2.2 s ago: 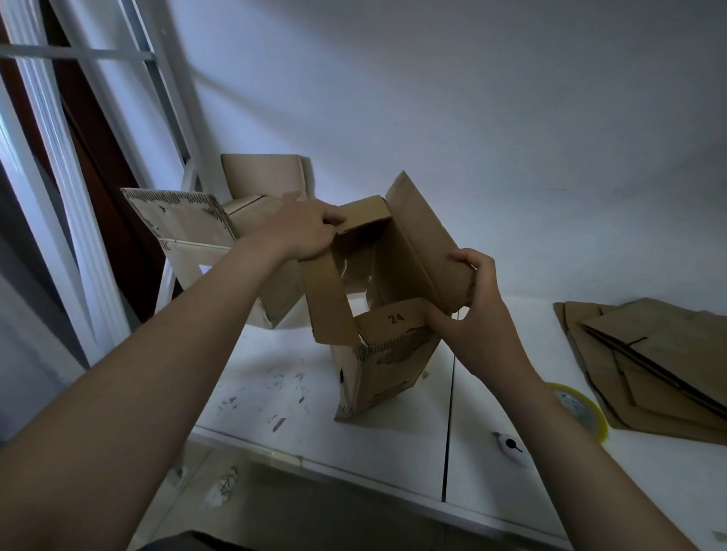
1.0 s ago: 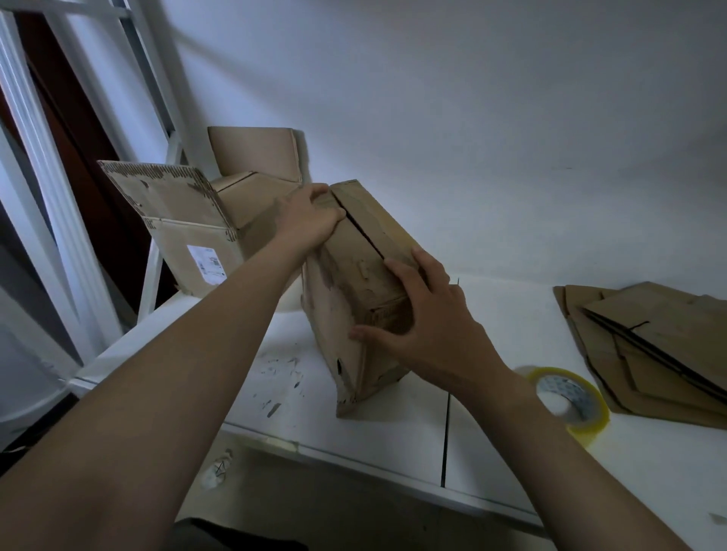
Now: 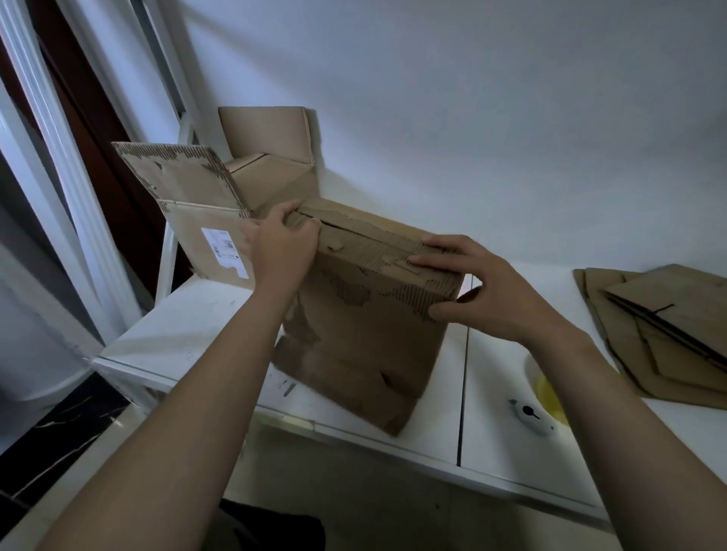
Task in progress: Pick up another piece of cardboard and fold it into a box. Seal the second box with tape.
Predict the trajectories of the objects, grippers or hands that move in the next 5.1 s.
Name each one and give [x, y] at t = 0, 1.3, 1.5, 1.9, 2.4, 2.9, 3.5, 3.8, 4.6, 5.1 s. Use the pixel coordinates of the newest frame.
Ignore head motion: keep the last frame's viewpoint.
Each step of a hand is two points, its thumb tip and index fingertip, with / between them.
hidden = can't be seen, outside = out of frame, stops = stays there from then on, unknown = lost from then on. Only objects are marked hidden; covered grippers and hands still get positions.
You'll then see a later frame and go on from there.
small brown cardboard box: [363, 312] [400, 329] [401, 330] [396, 330] [402, 338] stops
yellowish packing tape roll: [551, 392] [551, 392] [582, 403] [575, 340] [427, 217] [402, 198] [402, 194] [400, 195] [399, 199] [409, 211]
left hand: [314, 215]/[301, 197] [453, 280]/[436, 258] [465, 273]/[436, 258] [448, 273]/[439, 260] [403, 213]/[384, 196] [393, 212]/[382, 196] [358, 205]/[362, 215] [349, 212]/[362, 232] [354, 224]/[355, 231] [315, 225]/[319, 228]
right hand: [429, 311]/[412, 258] [495, 312]/[495, 253] [542, 375]/[544, 363] [561, 344]/[570, 360] [422, 211]/[428, 212] [400, 205]/[399, 197] [403, 226]/[401, 182] [382, 178]/[383, 165] [428, 216]/[417, 173] [444, 219]/[402, 186]

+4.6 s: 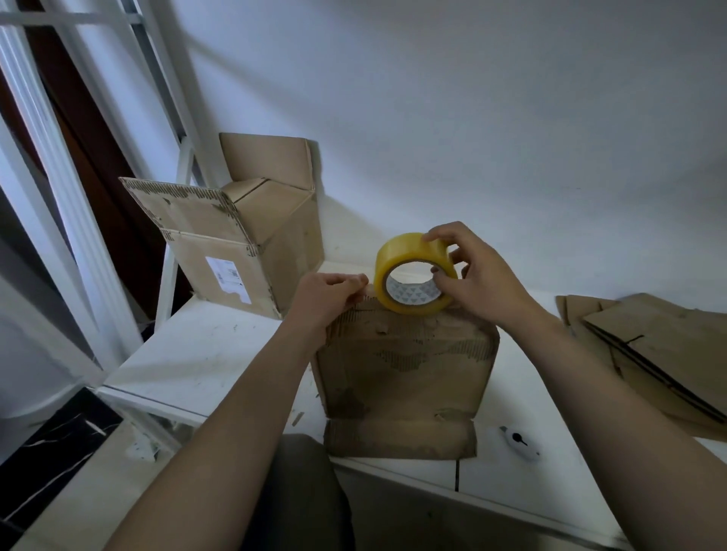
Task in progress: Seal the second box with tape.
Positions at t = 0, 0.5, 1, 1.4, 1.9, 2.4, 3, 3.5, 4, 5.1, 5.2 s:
yellowish packing tape roll: [415, 274] [425, 287] [387, 285] [361, 290] [359, 292] [361, 294] [363, 287] [413, 281] [399, 276] [449, 288] [454, 290]
left hand: [365, 276]/[366, 282] [330, 277]/[333, 279] [287, 294]/[289, 300] [276, 314]/[278, 321] [307, 334]/[309, 341] [300, 347]/[296, 340] [363, 332]/[334, 282] [363, 334]/[343, 275] [381, 338]/[355, 267] [425, 346]/[390, 278] [424, 346]/[390, 278]
right hand: [434, 273]/[427, 239] [448, 277]/[412, 247] [411, 276]/[392, 245] [383, 275]/[352, 255] [392, 280]/[356, 258] [393, 283]/[357, 257] [386, 287]/[376, 247] [430, 277]/[410, 235] [418, 284]/[412, 238] [467, 293]/[466, 240] [474, 293]/[468, 254]

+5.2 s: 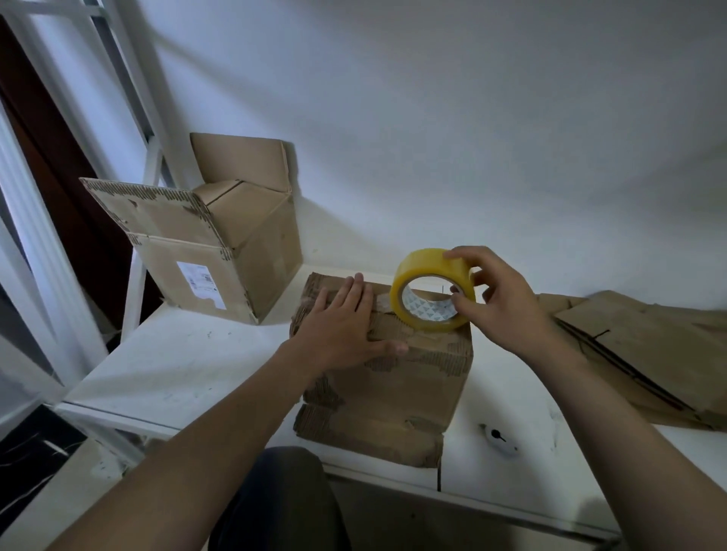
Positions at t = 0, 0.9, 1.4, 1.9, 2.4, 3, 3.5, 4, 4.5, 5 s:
small brown cardboard box: [382, 369] [382, 369] [382, 368] [380, 368] [372, 361] [364, 322] [369, 320] stops
yellowish packing tape roll: [433, 291] [482, 296] [517, 333] [500, 345] [491, 357] [393, 390] [363, 384] [369, 387] [361, 426] [368, 427]
left hand: [404, 347]/[369, 280] [434, 358]/[396, 286] [435, 356]/[395, 285] [407, 326]/[346, 277] [460, 362]/[457, 308] [359, 344]/[393, 322] [334, 320]/[352, 316] [376, 350]/[359, 338] [377, 379]/[370, 376] [377, 379]/[367, 380]
right hand: [452, 293]/[446, 255] [503, 294]/[471, 260] [538, 334]/[493, 310] [523, 348]/[485, 318] [512, 361]/[484, 322] [389, 379]/[391, 344] [366, 309]/[359, 297] [363, 330]/[363, 299] [360, 338]/[367, 296] [359, 346]/[368, 300]

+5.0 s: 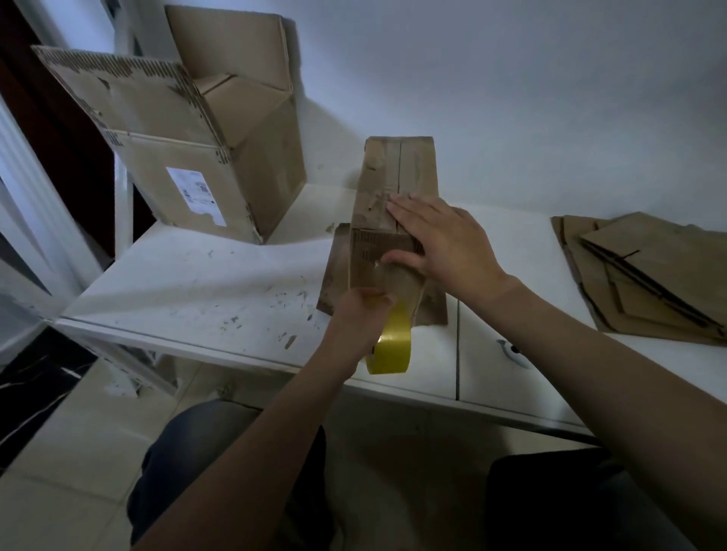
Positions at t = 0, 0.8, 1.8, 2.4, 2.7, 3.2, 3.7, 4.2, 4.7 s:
yellowish packing tape roll: [390, 337] [389, 336] [390, 336] [385, 341] [386, 339] [374, 349] [367, 345] [370, 338] [348, 328]
small white box cutter: [513, 352] [513, 352] [489, 294] [392, 282] [405, 285] [431, 290] [465, 323] [465, 354] [465, 354]
left hand: [401, 287]/[389, 290] [394, 288]/[387, 288] [391, 285]/[392, 284] [382, 287]/[388, 295] [385, 287]/[389, 292] [379, 295]/[386, 302] [379, 290]/[379, 300] [386, 283]/[382, 294] [349, 273]/[350, 279]
right hand: [383, 251]/[391, 203] [389, 264]/[397, 200] [483, 299]/[476, 285] [393, 285]/[387, 271] [402, 288]/[402, 284] [431, 293]/[437, 293] [455, 326]/[462, 320] [460, 286]/[459, 268] [386, 221]/[385, 206]

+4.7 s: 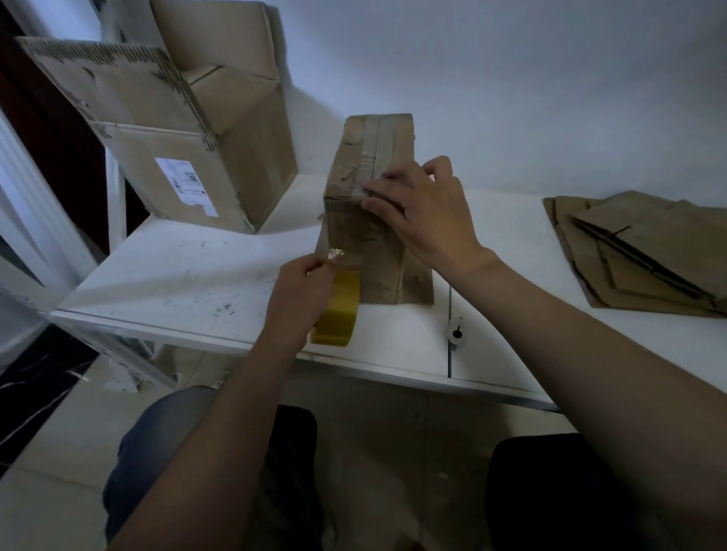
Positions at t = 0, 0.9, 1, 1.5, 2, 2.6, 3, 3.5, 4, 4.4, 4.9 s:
small brown cardboard box: [373, 208] [368, 209] [375, 202] [375, 202] [375, 202] [375, 202] [375, 202] [379, 188] [400, 174] [393, 182] [391, 176]
yellowish packing tape roll: [337, 307] [333, 305] [336, 307] [385, 260] [414, 244] [485, 203] [460, 209] [441, 214] [439, 210] [440, 214] [448, 208]
left hand: [335, 251]/[337, 258] [323, 242]/[323, 251] [326, 245]/[327, 253] [365, 213]/[361, 226] [361, 197]/[356, 212] [303, 162]/[301, 176] [311, 173]/[310, 186] [320, 173]/[328, 191] [388, 163]/[390, 144] [425, 169]/[390, 146] [367, 141]/[371, 140]
right hand: [369, 196]/[369, 183] [360, 255]/[376, 190] [364, 241]/[390, 174] [364, 293]/[400, 232] [415, 271]/[399, 212] [469, 218]/[462, 176] [448, 214]/[441, 183] [440, 225]/[433, 191] [434, 220]/[430, 184] [437, 222]/[435, 185] [439, 220]/[439, 182]

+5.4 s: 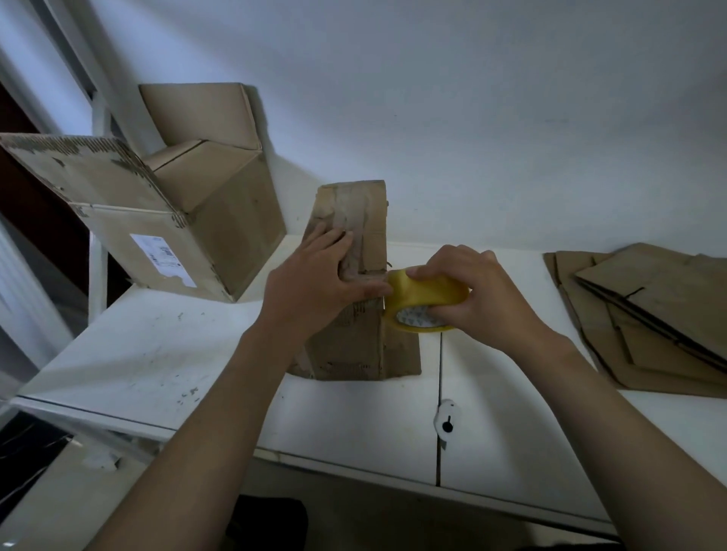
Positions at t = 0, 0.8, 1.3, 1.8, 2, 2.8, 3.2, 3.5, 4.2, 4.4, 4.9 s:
small brown cardboard box: [352, 279] [334, 285] [344, 275] [346, 277] [342, 276] [431, 291] [447, 250] [397, 271] [343, 264] [350, 262] [344, 260]
yellowish packing tape roll: [425, 301] [423, 302] [396, 311] [407, 297] [395, 301] [425, 378] [425, 378] [347, 272] [379, 278] [376, 277] [354, 316]
left hand: [393, 281]/[350, 225] [340, 273]/[291, 230] [345, 263]/[312, 232] [367, 275]/[303, 231] [373, 282]/[306, 232] [453, 297]/[423, 137] [427, 235]/[365, 110] [371, 237]/[338, 177] [395, 264]/[385, 231] [391, 263]/[384, 238] [382, 257]/[381, 255]
right hand: [421, 310]/[410, 272] [423, 313]/[413, 276] [392, 338]/[394, 279] [394, 318]/[389, 286] [383, 317]/[378, 288] [421, 304]/[403, 94] [430, 215]/[457, 65] [407, 186]/[442, 117] [401, 231]/[406, 214] [412, 230]/[416, 215] [390, 247]/[410, 212]

